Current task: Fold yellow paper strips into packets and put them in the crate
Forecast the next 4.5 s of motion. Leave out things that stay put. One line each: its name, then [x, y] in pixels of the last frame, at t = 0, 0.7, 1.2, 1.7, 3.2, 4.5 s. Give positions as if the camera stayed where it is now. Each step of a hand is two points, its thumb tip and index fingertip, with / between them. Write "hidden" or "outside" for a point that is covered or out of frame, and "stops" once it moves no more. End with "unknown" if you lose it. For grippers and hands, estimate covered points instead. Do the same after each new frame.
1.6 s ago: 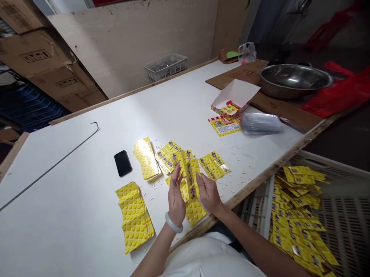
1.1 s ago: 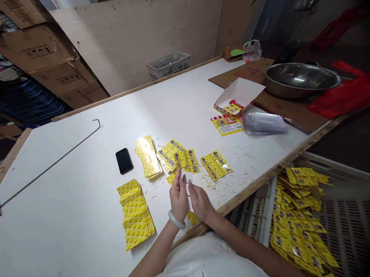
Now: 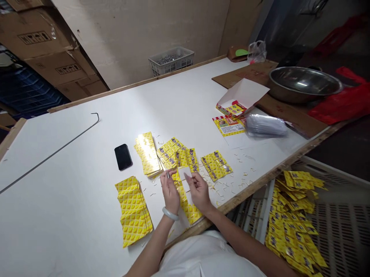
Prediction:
yellow slotted card with purple print and white back: [187, 189] [235, 190] [193, 188] [181, 187] [185, 188] [179, 186]
yellow patterned paper strip: [185, 202] [185, 202] [184, 197] [180, 202] [180, 200] [178, 204]
yellow slotted card with purple print and white back: [187, 159] [209, 152] [221, 177] stops
left hand: [171, 176]/[175, 171] [199, 168]/[204, 164] [177, 188]/[176, 184] [176, 186]/[178, 187] [176, 186]/[180, 184] [173, 186]/[176, 189]
right hand: [187, 177]/[188, 182] [240, 181]/[238, 186] [192, 180]/[192, 184] [179, 181]/[182, 181] [181, 179]/[183, 177] [184, 186]/[182, 183]

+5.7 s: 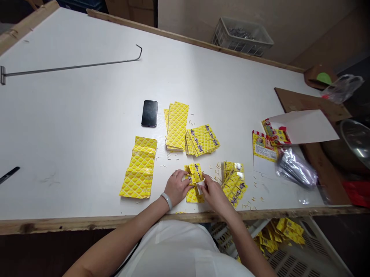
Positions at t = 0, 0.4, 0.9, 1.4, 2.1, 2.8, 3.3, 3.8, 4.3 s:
yellow patterned paper strip: [193, 190] [193, 189] [193, 189] [194, 190] [194, 190] [195, 191] [194, 191] [199, 191] [200, 192]
left hand: [192, 186]/[190, 184] [192, 183]/[192, 182] [190, 185]/[194, 183] [190, 186]/[196, 184] [189, 186]/[196, 183] [188, 187]/[197, 184] [192, 179]/[195, 172] [194, 178]/[197, 179] [195, 183]/[203, 182]
right hand: [202, 184]/[200, 175] [202, 185]/[200, 173] [200, 190]/[199, 182] [200, 188]/[196, 184] [200, 188]/[196, 183] [201, 181]/[199, 184] [200, 181]/[198, 180] [207, 191]/[202, 182] [206, 190]/[203, 188]

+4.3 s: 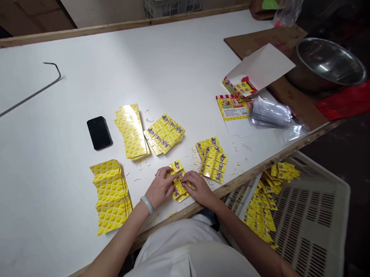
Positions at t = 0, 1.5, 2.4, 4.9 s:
left hand: [172, 182]/[179, 177] [174, 186]/[179, 185] [174, 186]/[181, 181] [101, 184]/[100, 174]
right hand: [185, 183]/[182, 183] [186, 185]/[184, 186] [199, 194]/[191, 179] [262, 215]/[262, 205]

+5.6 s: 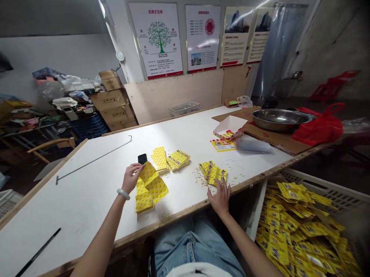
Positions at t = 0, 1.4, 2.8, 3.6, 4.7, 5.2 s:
yellow slotted card with purple print and white back: [217, 175] [217, 175] [217, 175] [217, 175] [215, 173] [207, 169]
yellow patterned paper strip: [153, 182] [185, 194] [184, 187] [184, 187] [185, 186] [180, 179]
left hand: [144, 168]/[145, 169] [180, 183]/[181, 186] [177, 181]/[175, 175] [183, 190]/[183, 194] [179, 186]/[181, 181] [200, 168]/[197, 164]
right hand: [211, 189]/[215, 181] [183, 184]/[180, 182] [189, 171]/[187, 165] [187, 190]/[185, 190] [215, 171]/[217, 177] [203, 167]/[202, 166]

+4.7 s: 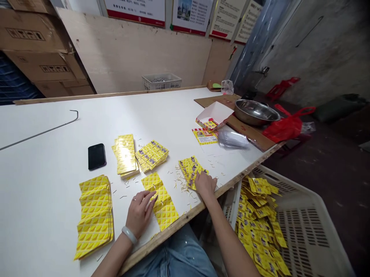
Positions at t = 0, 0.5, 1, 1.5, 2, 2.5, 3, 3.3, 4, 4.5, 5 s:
yellow slotted card with purple print and white back: [197, 175] [191, 174] [190, 180] [177, 195] [176, 189] [166, 190] [156, 189] [152, 187] [152, 187] [151, 187] [154, 191]
yellow patterned paper strip: [161, 201] [155, 196] [155, 196] [155, 196] [155, 196] [159, 202] [160, 206] [160, 207] [156, 202] [155, 202] [153, 200]
left hand: [152, 201]/[155, 193] [184, 174]/[179, 166] [183, 181]/[182, 170] [173, 180]/[177, 169] [173, 190]/[177, 182] [153, 191]/[149, 183] [151, 189]/[152, 192] [151, 189]/[152, 192] [157, 199]/[155, 201] [153, 198]/[155, 200] [154, 198]/[156, 198]
right hand: [198, 172]/[198, 178] [187, 172]/[185, 168] [187, 180]/[180, 176] [176, 188]/[172, 190] [175, 188]/[180, 180] [165, 177]/[168, 184] [154, 181]/[159, 182] [152, 184]/[158, 184] [153, 183]/[158, 183] [153, 186]/[158, 185] [159, 200]/[161, 193]

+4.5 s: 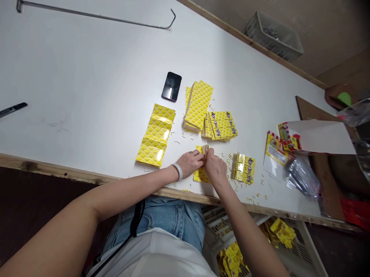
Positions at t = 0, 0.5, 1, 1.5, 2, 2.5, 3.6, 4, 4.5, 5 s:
yellow slotted card with purple print and white back: [205, 154] [209, 160] [210, 160] [209, 160] [207, 161] [211, 163] [209, 164] stops
left hand: [202, 164]/[200, 165] [203, 165]/[202, 165] [203, 165]/[206, 160] [200, 166]/[208, 164] [197, 165]/[206, 165] [203, 169]/[209, 165] [198, 162]/[206, 163] [200, 163]/[206, 165] stops
right hand: [207, 154]/[209, 156] [211, 172]/[213, 166] [211, 175]/[207, 178] [212, 174]/[209, 178] [208, 175]/[203, 174] [213, 179]/[218, 170] [215, 162]/[214, 155] [214, 171]/[211, 166] [219, 172]/[213, 167] [212, 171]/[209, 170]

